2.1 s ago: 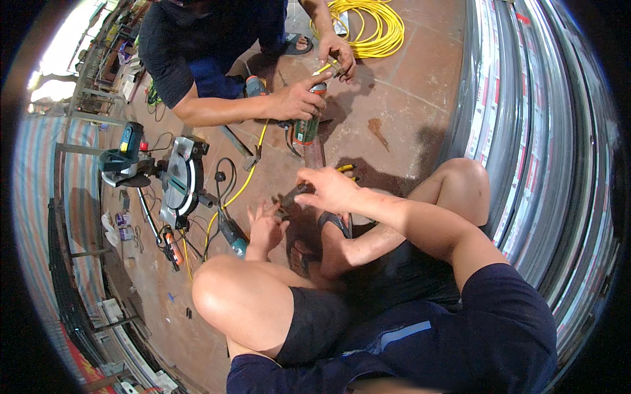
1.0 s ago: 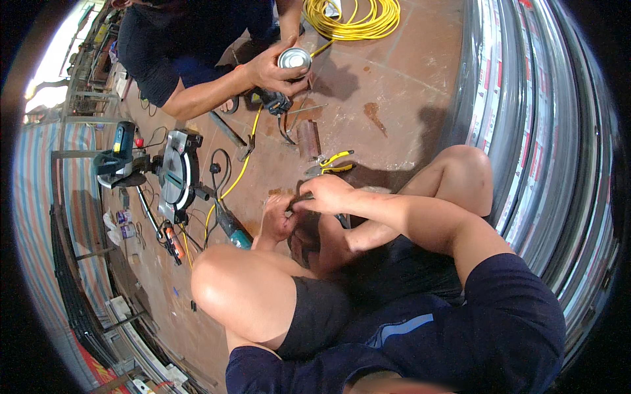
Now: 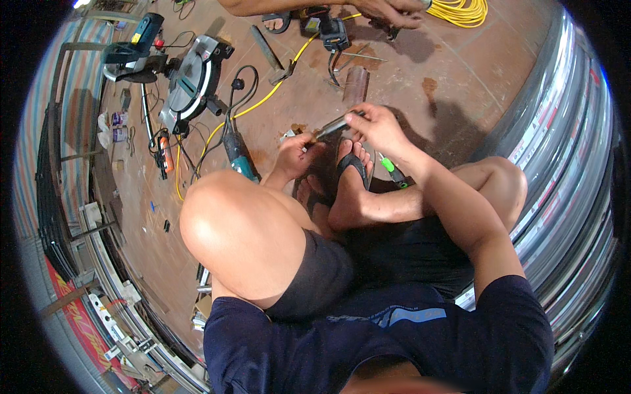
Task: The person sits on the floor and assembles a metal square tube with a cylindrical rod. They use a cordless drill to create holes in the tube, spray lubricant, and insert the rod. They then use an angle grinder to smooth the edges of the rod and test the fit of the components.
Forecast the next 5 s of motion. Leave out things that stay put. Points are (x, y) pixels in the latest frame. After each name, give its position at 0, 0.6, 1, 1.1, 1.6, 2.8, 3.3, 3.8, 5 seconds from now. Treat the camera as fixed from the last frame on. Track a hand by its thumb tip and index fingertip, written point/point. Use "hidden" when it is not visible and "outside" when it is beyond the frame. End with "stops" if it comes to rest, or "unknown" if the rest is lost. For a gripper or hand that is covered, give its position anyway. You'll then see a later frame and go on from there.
dark cylindrical metal rod: (333, 126) (355, 112) (345, 124) (348, 123) (352, 121) (334, 139) stops
square metal block with holes: (307, 144) (298, 137) (324, 141) (330, 143) (319, 146) (331, 146) stops
left hand: (321, 146)/(315, 140) (306, 150)/(290, 132) (332, 153)/(322, 131) (335, 154)/(328, 131) (321, 160)/(321, 135) (327, 162)/(337, 136) (329, 162)/(342, 137) (326, 161)/(335, 136) (326, 159)/(336, 133)
right hand: (347, 117)/(347, 116) (359, 106)/(362, 107) (349, 120)/(356, 114) (351, 121)/(358, 114) (351, 122)/(358, 112) (336, 142)/(335, 129) (335, 143)/(327, 130) (339, 142)/(327, 132) (328, 140)/(328, 125)

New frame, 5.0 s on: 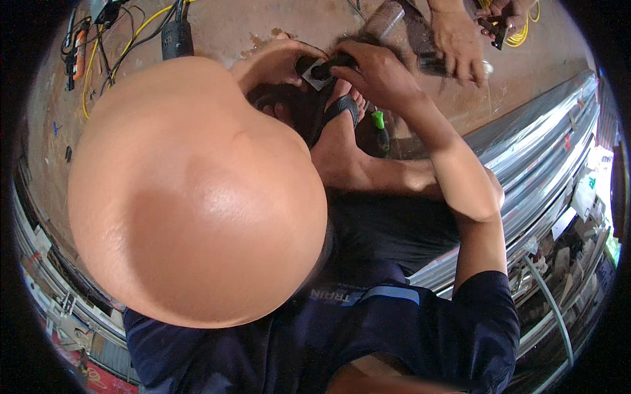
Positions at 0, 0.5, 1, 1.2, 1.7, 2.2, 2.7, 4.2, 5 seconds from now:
dark cylindrical metal rod: (333, 67) (328, 67) (316, 71) (328, 71) (318, 74) (318, 74) (316, 74) (304, 63) (314, 67)
square metal block with holes: (314, 74) (313, 74) (309, 72) (312, 78) (308, 76) (309, 74) (320, 79) (300, 73) (300, 74)
yellow-handled pliers: (395, 68) (395, 68) (395, 68) (395, 68) (395, 68) (395, 68) (379, 66) (338, 81) (404, 82)
left hand: (301, 85)/(326, 59) (301, 87)/(323, 58) (299, 90)/(322, 66) (299, 91)/(321, 67) (300, 89)/(321, 67) (303, 88)/(323, 66) (322, 88)/(327, 61) (311, 81)/(307, 58) (306, 79)/(302, 60)
right hand: (334, 69)/(337, 50) (332, 79)/(324, 57) (328, 80)/(311, 58) (336, 83)/(321, 59) (327, 78)/(322, 67) (324, 82)/(315, 62) (387, 60)/(395, 49) (341, 101)/(346, 67) (315, 76)/(326, 48)

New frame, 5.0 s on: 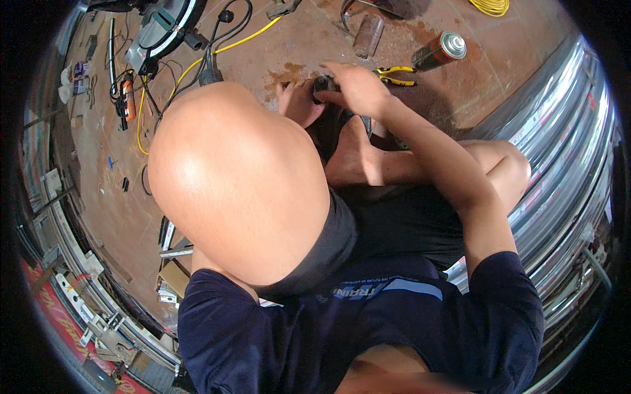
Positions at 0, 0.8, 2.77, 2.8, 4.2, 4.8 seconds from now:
dark cylindrical metal rod: (321, 87) (377, 31) (468, 22) (466, 22) (502, 35) (469, 16)
square metal block with holes: (318, 98) (326, 90) (359, 8) (360, 6) outside outside
left hand: (324, 101)/(317, 85) (330, 98)/(322, 81) (353, 15)/outside (353, 14)/outside outside outside
right hand: (323, 93)/(327, 69) (391, 15)/(387, 33) (499, 39)/(461, 1) (496, 38)/(458, 1) (524, 61)/(499, 16) (484, 36)/(466, 5)

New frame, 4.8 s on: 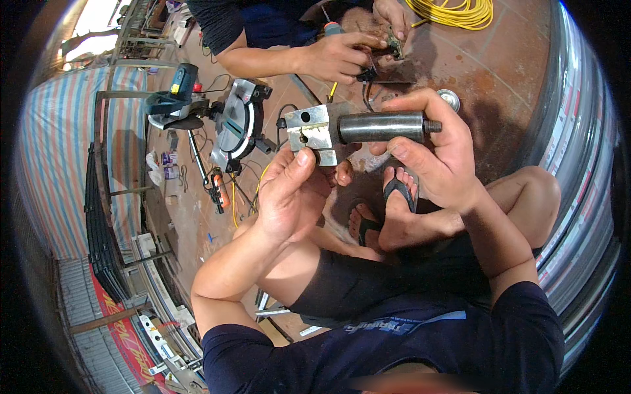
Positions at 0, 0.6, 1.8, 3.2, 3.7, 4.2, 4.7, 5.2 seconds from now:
dark cylindrical metal rod: (383, 126) (380, 138) (366, 150) (373, 148) (387, 140) (382, 148) (382, 163) (386, 166)
square metal block with holes: (314, 136) (317, 152) (305, 159) (327, 150) (343, 156) (330, 161) (325, 165) (328, 171)
left hand: (297, 148)/(337, 127) (329, 177)/(327, 133) (324, 183)/(314, 136) (337, 172)/(312, 138) (352, 185)/(322, 142) (322, 170)/(313, 138) (331, 185)/(291, 171) (340, 191)/(291, 180)
right hand: (391, 142)/(386, 109) (385, 152)/(382, 120) (366, 165)/(370, 145) (366, 153)/(362, 149) (379, 151)/(370, 134) (373, 170)/(384, 131) (370, 186)/(389, 153) (371, 186)/(393, 155)

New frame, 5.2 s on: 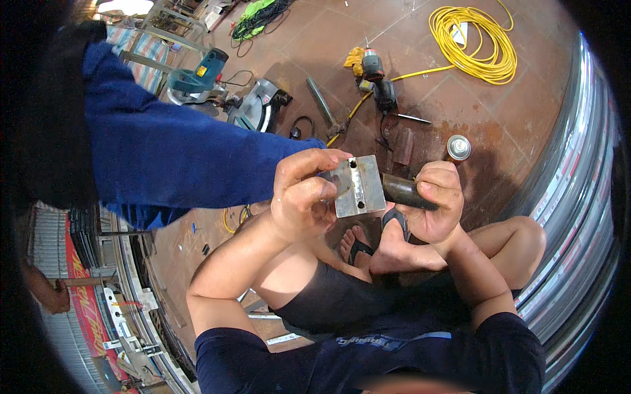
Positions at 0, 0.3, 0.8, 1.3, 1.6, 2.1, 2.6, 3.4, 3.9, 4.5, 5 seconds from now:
dark cylindrical metal rod: (406, 192) (407, 195) (395, 174) stops
square metal block with holes: (358, 186) (359, 194) (349, 169) (354, 167) (355, 168) (355, 170) (357, 170) (357, 171) (356, 171) (356, 171) (352, 165)
left hand: (360, 207)/(329, 186) (352, 207)/(340, 195) (362, 199)/(351, 149) (355, 202)/(358, 165) (354, 204)/(359, 162) (351, 205)/(355, 158) (354, 205)/(356, 159) (356, 207)/(356, 159) (355, 207)/(353, 159) (358, 206)/(356, 162) (355, 165)/(354, 168)
right hand: (387, 208)/(417, 184) (389, 210)/(420, 187) (388, 190)/(399, 159) (392, 181)/(394, 161) (395, 180)/(397, 157) (394, 178)/(398, 156) (395, 178)/(398, 154) (396, 179)/(399, 155) (395, 178)/(399, 155) (394, 179)/(398, 155) (393, 180)/(399, 160)

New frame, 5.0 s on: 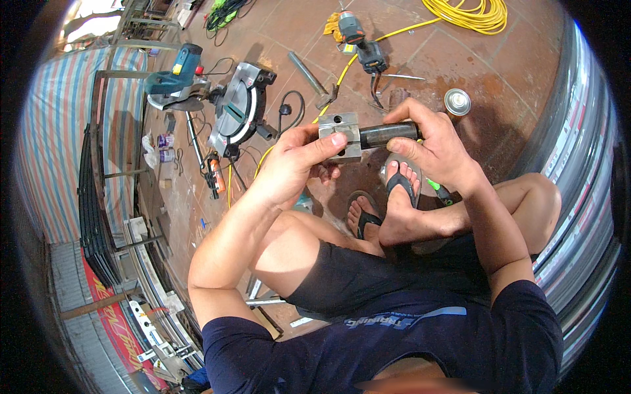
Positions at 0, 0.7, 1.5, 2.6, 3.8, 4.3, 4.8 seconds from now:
dark cylindrical metal rod: (388, 134) (409, 115) (399, 129) (402, 127) (394, 122) (396, 124) (403, 122)
left hand: (341, 136)/(343, 139) (316, 130)/(332, 128) (334, 139)/(343, 124) (333, 137)/(345, 127) (322, 140)/(339, 125) (326, 141)/(342, 127) (326, 136)/(342, 125)
right hand: (388, 146)/(392, 123) (412, 129)/(415, 100) (403, 133)/(403, 122) (401, 135)/(403, 115) (417, 98)/(392, 111) (412, 100)/(388, 113) (411, 121)/(405, 105)

